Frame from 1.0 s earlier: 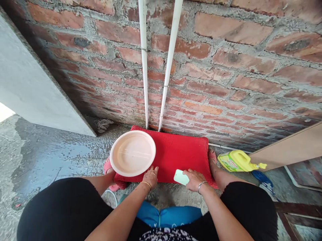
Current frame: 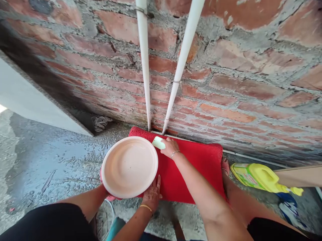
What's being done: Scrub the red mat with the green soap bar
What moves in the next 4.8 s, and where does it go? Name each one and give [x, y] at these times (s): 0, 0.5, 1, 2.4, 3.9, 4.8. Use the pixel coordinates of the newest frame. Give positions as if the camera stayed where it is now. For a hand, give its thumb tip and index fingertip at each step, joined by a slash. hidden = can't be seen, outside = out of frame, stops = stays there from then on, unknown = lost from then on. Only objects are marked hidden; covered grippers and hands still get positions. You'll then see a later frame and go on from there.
pale green soap bar: [159, 143] [220, 153] [197, 159] [209, 176] [193, 169] [220, 184]
left hand: [161, 196]/[160, 177] [160, 193]/[159, 175] [162, 200]/[160, 176] [160, 199]/[160, 176] [158, 200]/[162, 194] [160, 202]/[162, 196]
right hand: [163, 151]/[162, 143] [223, 160]/[222, 152] [203, 167]/[200, 157] [213, 186]/[211, 175] [198, 176]/[194, 169] [226, 196]/[222, 182]

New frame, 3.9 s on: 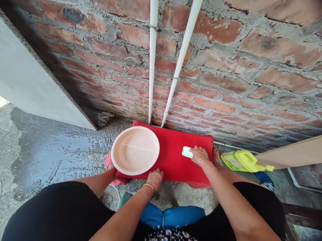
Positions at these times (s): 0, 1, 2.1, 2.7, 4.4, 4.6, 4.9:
pale green soap bar: [188, 153] [209, 163] [204, 161] [213, 146] [213, 167] [225, 171] [211, 167]
left hand: [159, 178]/[162, 174] [161, 180]/[162, 176] [176, 138]/[178, 141] [173, 164]/[170, 166] [167, 190]/[167, 183] [167, 193]/[167, 186] [173, 202]/[174, 190]
right hand: [192, 157]/[189, 152] [214, 171]/[212, 161] [210, 170]/[205, 158] [218, 153]/[215, 146] [221, 171]/[214, 164] [225, 168]/[221, 167] [219, 169]/[211, 164]

